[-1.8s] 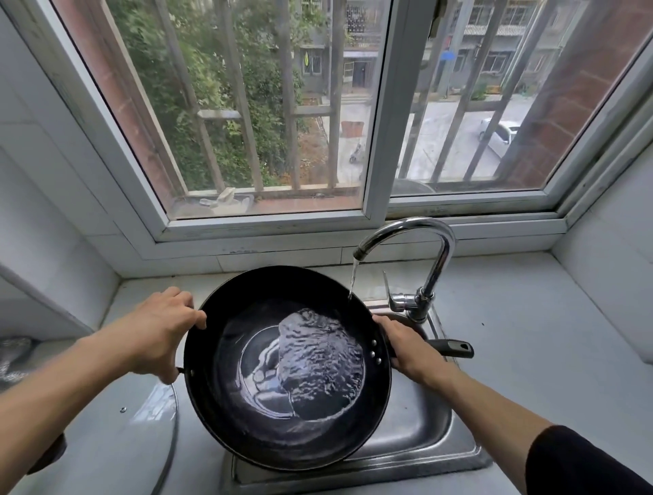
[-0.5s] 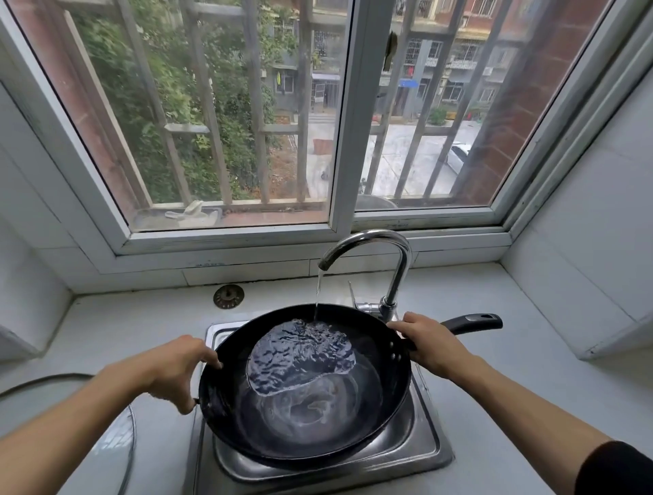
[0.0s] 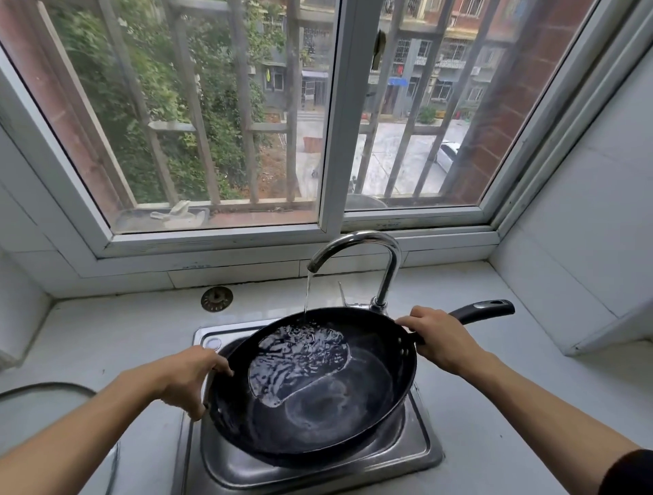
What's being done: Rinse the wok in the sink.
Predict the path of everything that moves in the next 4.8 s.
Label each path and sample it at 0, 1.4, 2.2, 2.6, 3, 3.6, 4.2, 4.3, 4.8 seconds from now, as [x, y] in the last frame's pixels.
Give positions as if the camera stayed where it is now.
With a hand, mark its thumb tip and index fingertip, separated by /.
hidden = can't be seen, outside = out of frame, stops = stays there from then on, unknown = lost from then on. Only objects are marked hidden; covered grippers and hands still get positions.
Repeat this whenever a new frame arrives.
black wok with long handle: [312, 384] [344, 377] [330, 383] [304, 393] [291, 404] [291, 395] [285, 368] [283, 370] [290, 370]
left hand: [202, 409]/[235, 370] [251, 407]/[275, 368] [240, 409]/[258, 370] [188, 419]/[220, 386] [162, 418]/[189, 406] [165, 397]/[190, 389] [165, 382]/[188, 382] [166, 384]/[188, 384] [186, 385]/[195, 386]
right hand: [421, 341]/[396, 324] [468, 335]/[441, 324] [452, 353]/[427, 337] [419, 358]/[396, 342] [401, 369]/[382, 357] [398, 365]/[380, 353] [389, 353]/[374, 312] stops

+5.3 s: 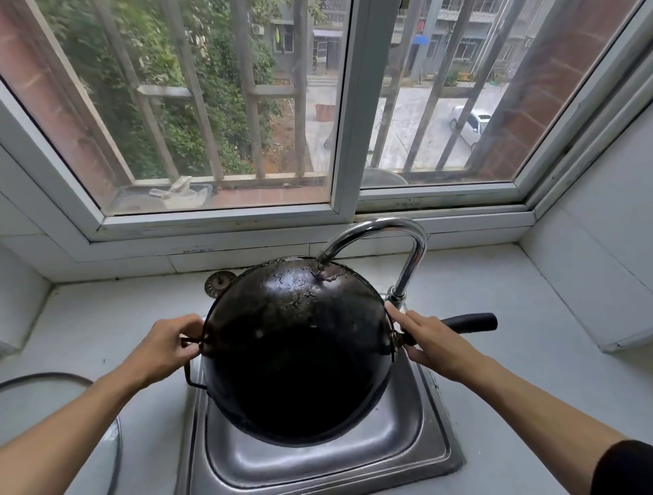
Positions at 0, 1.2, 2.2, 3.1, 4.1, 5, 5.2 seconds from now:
black wok with long handle: [298, 352] [318, 352] [341, 352] [285, 352] [276, 354] [312, 372] [305, 378]
left hand: [197, 348]/[207, 339] [213, 329]/[239, 297] [241, 315]/[269, 288] [172, 345]/[197, 308] [165, 347]/[188, 311] [204, 354]/[225, 319] [191, 368]/[208, 345]
right hand: [409, 344]/[388, 301] [419, 358]/[409, 311] [440, 373]/[434, 324] [390, 342]/[371, 297] [383, 338]/[358, 293] [419, 375]/[405, 322] [415, 383]/[400, 326]

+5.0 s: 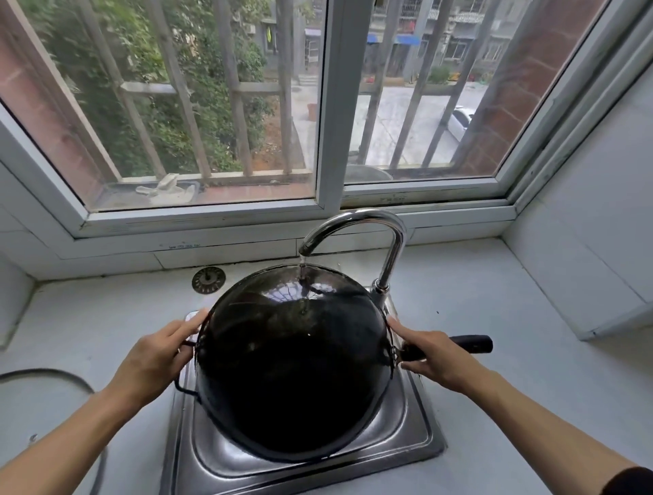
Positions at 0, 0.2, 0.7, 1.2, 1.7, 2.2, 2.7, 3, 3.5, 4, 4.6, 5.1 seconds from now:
black wok with long handle: [295, 362] [288, 368] [280, 399] [271, 409] [275, 402] [272, 361] [278, 349] [284, 348] [301, 329] [322, 326] [342, 324] [326, 323]
left hand: [187, 347]/[208, 312] [174, 360]/[191, 337] [140, 400]/[168, 369] [141, 435]/[165, 349] [150, 443]/[173, 352] [144, 412]/[162, 340] [180, 360]/[172, 351] [185, 369]/[174, 357] [206, 352]/[198, 338] [227, 330]/[220, 317] [249, 319]/[245, 304] [232, 327]/[225, 315]
right hand: [400, 364]/[386, 312] [396, 371]/[380, 316] [399, 373]/[370, 336] [396, 376]/[374, 346] [402, 374]/[381, 343] [380, 376]/[378, 337] [374, 365]/[379, 336] [377, 366]/[390, 346] [386, 348]/[401, 335] [399, 355]/[418, 346] [417, 364]/[430, 354] [405, 352]/[423, 343]

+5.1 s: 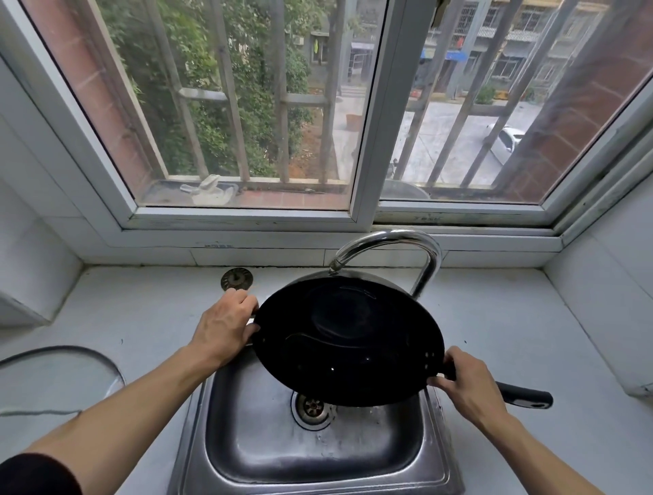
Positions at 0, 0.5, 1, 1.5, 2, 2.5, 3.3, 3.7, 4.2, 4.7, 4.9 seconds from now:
black wok with long handle: [348, 339] [318, 340] [291, 336] [277, 334] [270, 337] [266, 340] [301, 356] [314, 360] [308, 365] [319, 389] [316, 396]
left hand: [255, 331]/[250, 318] [222, 352]/[215, 340] [198, 360]/[188, 351] [187, 368]/[175, 359] [181, 383]/[168, 377] [177, 391]/[165, 384] [207, 386]/[196, 379] [216, 376]/[208, 368] [208, 353]/[210, 339] [206, 432]/[234, 341] [203, 429]/[236, 349]
right hand: [428, 380]/[448, 374] [405, 366]/[421, 355] [381, 351]/[394, 334] [369, 340]/[382, 321] [366, 333]/[378, 313] [366, 329]/[378, 307] [402, 361]/[416, 342] [408, 357]/[420, 345] [404, 338]/[420, 347] [415, 339]/[431, 358] [413, 341]/[430, 362]

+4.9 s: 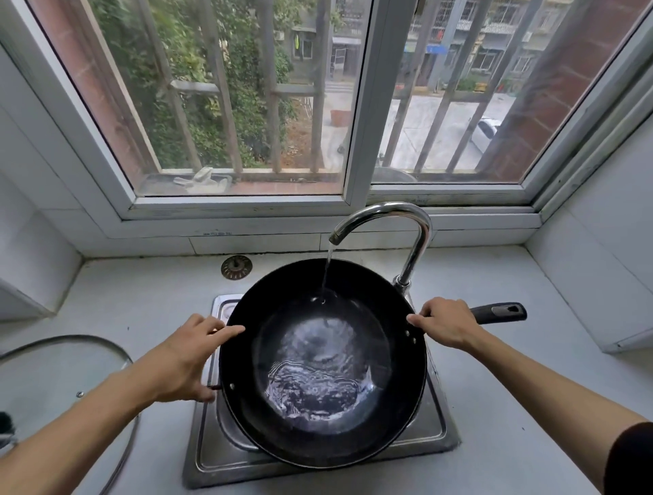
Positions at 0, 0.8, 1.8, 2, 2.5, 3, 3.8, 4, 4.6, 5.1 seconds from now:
black wok with long handle: [322, 363] [330, 378] [369, 340] [358, 329] [319, 301] [278, 306] [275, 375] [293, 381] [321, 404] [313, 398]
left hand: [218, 398]/[245, 325] [227, 399]/[254, 341] [274, 338]/[286, 290] [267, 329]/[277, 281] [210, 313]/[232, 262] [154, 327]/[191, 257] [141, 393]/[189, 329] [162, 409]/[206, 343] [189, 428]/[232, 404] [184, 418]/[226, 400]
right hand: [409, 310]/[425, 328] [452, 338]/[412, 315] [493, 366]/[465, 316] [479, 364]/[453, 316] [429, 347]/[413, 305] [391, 334]/[375, 296] [390, 345]/[366, 315] [407, 341]/[382, 316] [434, 355]/[412, 342] [427, 349]/[405, 336]

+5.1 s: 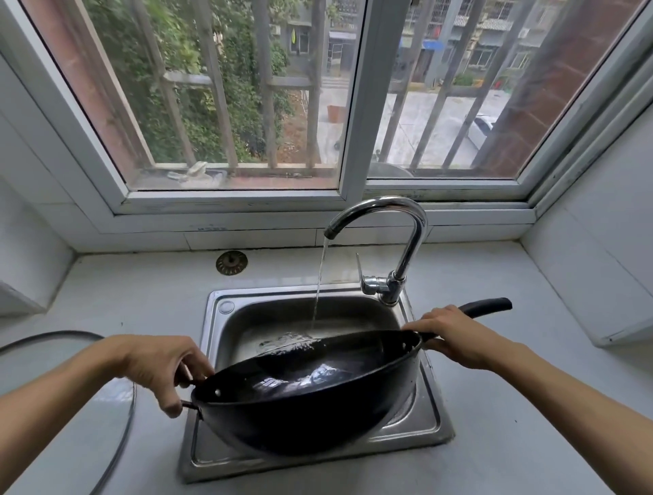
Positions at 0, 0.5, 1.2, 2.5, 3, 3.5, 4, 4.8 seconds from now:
black wok with long handle: [308, 391] [305, 385] [304, 382] [301, 362] [301, 358] [302, 364] [303, 365] [318, 386]
chrome faucet lever: [361, 275] [361, 275] [361, 275] [361, 275] [364, 255] [364, 271] stops
left hand: [177, 412]/[220, 393] [158, 424]/[191, 417] [183, 401]/[215, 348] [194, 395]/[220, 330] [191, 392]/[218, 328] [187, 395]/[216, 333] [182, 397]/[215, 347] [180, 419]/[212, 395]
right hand: [421, 342]/[400, 330] [420, 338]/[413, 344] [411, 348]/[393, 326] [350, 289]/[352, 261] [351, 278]/[359, 255] [375, 295]/[365, 270] [404, 377]/[387, 328] [430, 350]/[415, 330]

